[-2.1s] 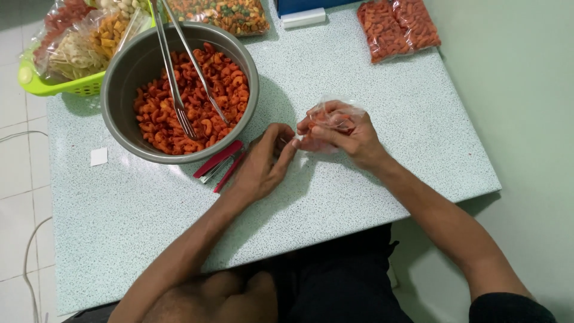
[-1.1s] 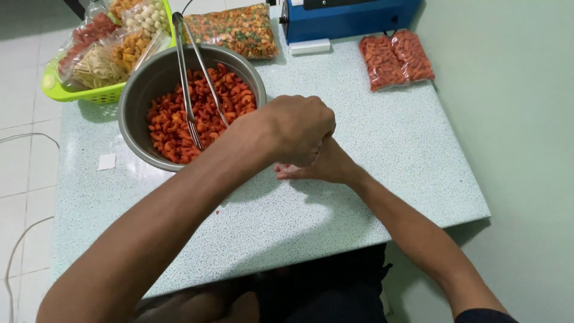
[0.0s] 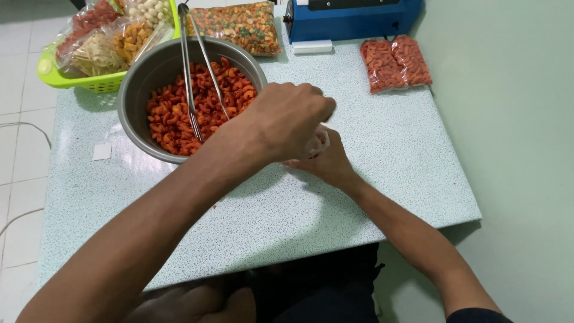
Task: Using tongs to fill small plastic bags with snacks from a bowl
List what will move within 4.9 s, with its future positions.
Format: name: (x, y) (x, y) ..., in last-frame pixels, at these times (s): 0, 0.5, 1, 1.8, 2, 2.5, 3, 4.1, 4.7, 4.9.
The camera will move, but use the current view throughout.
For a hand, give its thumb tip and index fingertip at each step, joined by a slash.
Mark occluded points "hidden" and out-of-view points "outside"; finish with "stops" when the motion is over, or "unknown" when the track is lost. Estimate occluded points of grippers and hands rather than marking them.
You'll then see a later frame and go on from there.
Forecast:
left hand: (311, 139)/(314, 127) (290, 139)/(277, 130) (308, 139)/(302, 130) (314, 145)/(312, 138) (313, 131)/(312, 127) (309, 135)/(313, 128) (305, 135)/(309, 130) (294, 143)/(295, 137) (295, 150)/(295, 140) (296, 155)/(295, 145)
right hand: (284, 167)/(288, 138) (285, 155)/(293, 124) (286, 155)/(294, 132) (285, 157)/(295, 145) (289, 158)/(299, 149) (285, 172)/(288, 154) (283, 174)/(283, 151) (283, 167)/(289, 140) (287, 163)/(290, 146) (284, 164)/(290, 149)

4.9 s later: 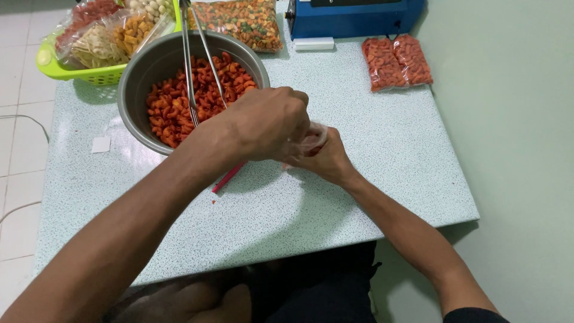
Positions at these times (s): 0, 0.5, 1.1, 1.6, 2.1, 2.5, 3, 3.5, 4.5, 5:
left hand: (298, 151)/(296, 141) (320, 133)/(319, 130) (305, 129)/(308, 120) (304, 135)/(299, 129) (313, 126)/(306, 122) (317, 141)/(316, 135) (289, 144)/(286, 141) (296, 131)/(286, 122) (309, 141)/(307, 131) (300, 143)/(293, 140)
right hand: (285, 160)/(291, 146) (282, 161)/(303, 166) (283, 168)/(288, 150) (281, 168)/(286, 153) (284, 169)/(288, 152) (278, 166)/(288, 158) (285, 161)/(288, 137) (280, 169)/(283, 146) (288, 165)/(291, 149) (282, 167)/(285, 145)

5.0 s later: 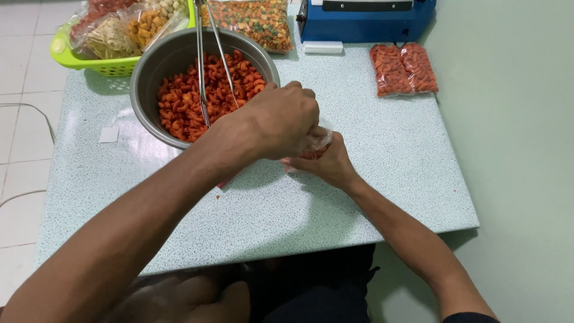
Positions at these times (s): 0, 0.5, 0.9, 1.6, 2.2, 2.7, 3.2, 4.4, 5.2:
small clear plastic snack bag: (315, 146) (306, 146) (305, 146) (306, 146) (306, 146) (306, 147) (307, 145) (304, 149) (303, 150)
metal tongs: (212, 61) (215, 58) (208, 61) (174, 35) (185, 32) (192, 30) (192, 30) (169, 33) (165, 26)
left hand: (308, 143)/(301, 139) (252, 56)/(197, 65) (233, 63)/(199, 71) (194, 21)/(176, 13) (204, 28)/(185, 22) (213, 43)/(185, 14) (213, 49)/(194, 38) (192, 39)/(158, 18) (184, 30)/(180, 28)

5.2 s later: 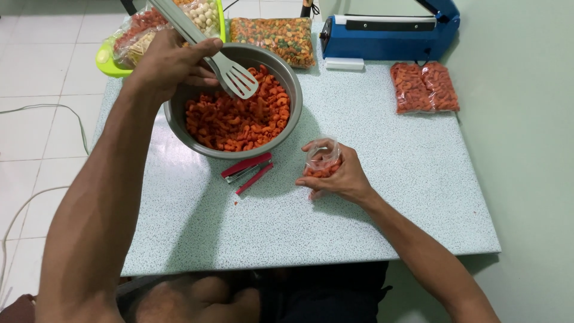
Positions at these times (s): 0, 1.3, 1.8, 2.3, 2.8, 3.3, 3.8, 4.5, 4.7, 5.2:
small clear plastic snack bag: (322, 162) (329, 157) (329, 159) (329, 160) (331, 158) (330, 157) (332, 156) (389, 126) (403, 120) (369, 131)
metal tongs: (203, 43) (282, 62) (287, 65) (299, 67) (312, 73) (320, 72) (327, 79) (319, 66) (338, 82) (347, 106)
left hand: (218, 46)/(214, 44) (311, 69)/(303, 89) (318, 73)/(312, 84) (326, 81)/(306, 80) (337, 81)/(318, 72) (348, 77)/(328, 72) (353, 98)/(334, 78) (346, 78)/(327, 63) (355, 117)/(340, 73) (331, 144)/(328, 117)
right hand: (299, 184)/(305, 152) (306, 169)/(311, 148) (305, 171)/(311, 148) (307, 167)/(316, 141) (309, 162)/(318, 141) (309, 163)/(319, 142) (308, 161)/(323, 140) (365, 117)/(376, 111) (379, 107)/(388, 109) (342, 129)/(358, 125)

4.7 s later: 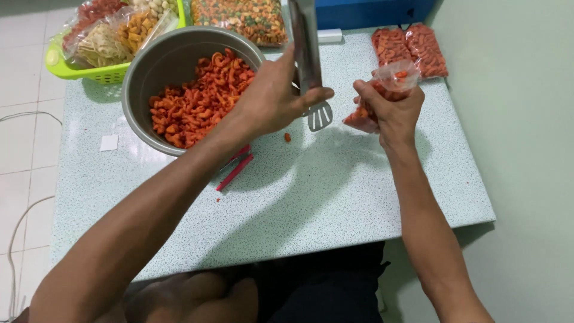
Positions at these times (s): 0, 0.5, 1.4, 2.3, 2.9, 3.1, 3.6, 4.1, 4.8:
small clear plastic snack bag: (384, 93) (348, 110) (346, 112) (331, 122) (355, 103) (354, 103) (349, 105) (334, 121) (330, 126)
metal tongs: (308, 58) (322, 84) (325, 78) (316, 33) (321, 16) (319, 19) (316, 17) (337, 32) (340, 37)
left hand: (330, 97)/(309, 48) (309, 128)/(304, 99) (308, 124)/(306, 102) (337, 51)/(317, 42) (335, 32)/(315, 1) (331, 32)/outside (329, 31)/outside (360, 50)/(339, 8) (359, 67)/(335, 48)
right hand: (357, 82)/(367, 83) (319, 111)/(336, 104) (318, 116)/(334, 106) (306, 135)/(315, 118) (331, 99)/(342, 84) (328, 102)/(340, 85) (325, 105)/(335, 89) (309, 126)/(317, 105) (303, 133)/(317, 120)

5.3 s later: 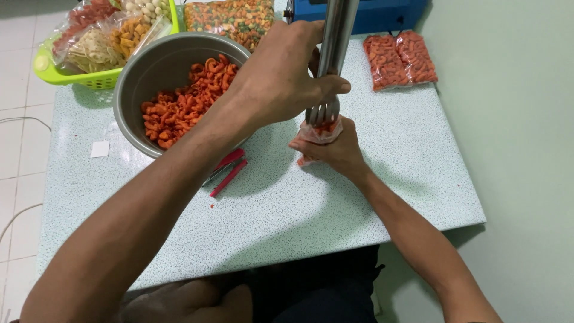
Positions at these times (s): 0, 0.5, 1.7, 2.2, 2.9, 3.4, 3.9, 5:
small clear plastic snack bag: (318, 137) (318, 132) (314, 138) (310, 141) (305, 147) (305, 147) (305, 146) (304, 152)
metal tongs: (333, 52) (334, 53) (324, 47) (222, 51) (206, 61) (183, 60) (168, 59) (203, 56)
left hand: (352, 85)/(331, 68) (354, 85)/(335, 63) (349, 79)/(330, 1) (241, 98)/(215, 72) (230, 97)/(209, 78) (202, 85)/(187, 74) (187, 76)/(176, 63) (219, 57)/(224, 60)
right hand: (291, 145)/(300, 136) (292, 145)/(298, 134) (288, 162)/(294, 127) (285, 164)/(296, 137) (280, 172)/(288, 142) (281, 172)/(288, 143) (281, 171)/(285, 140) (278, 173)/(287, 150)

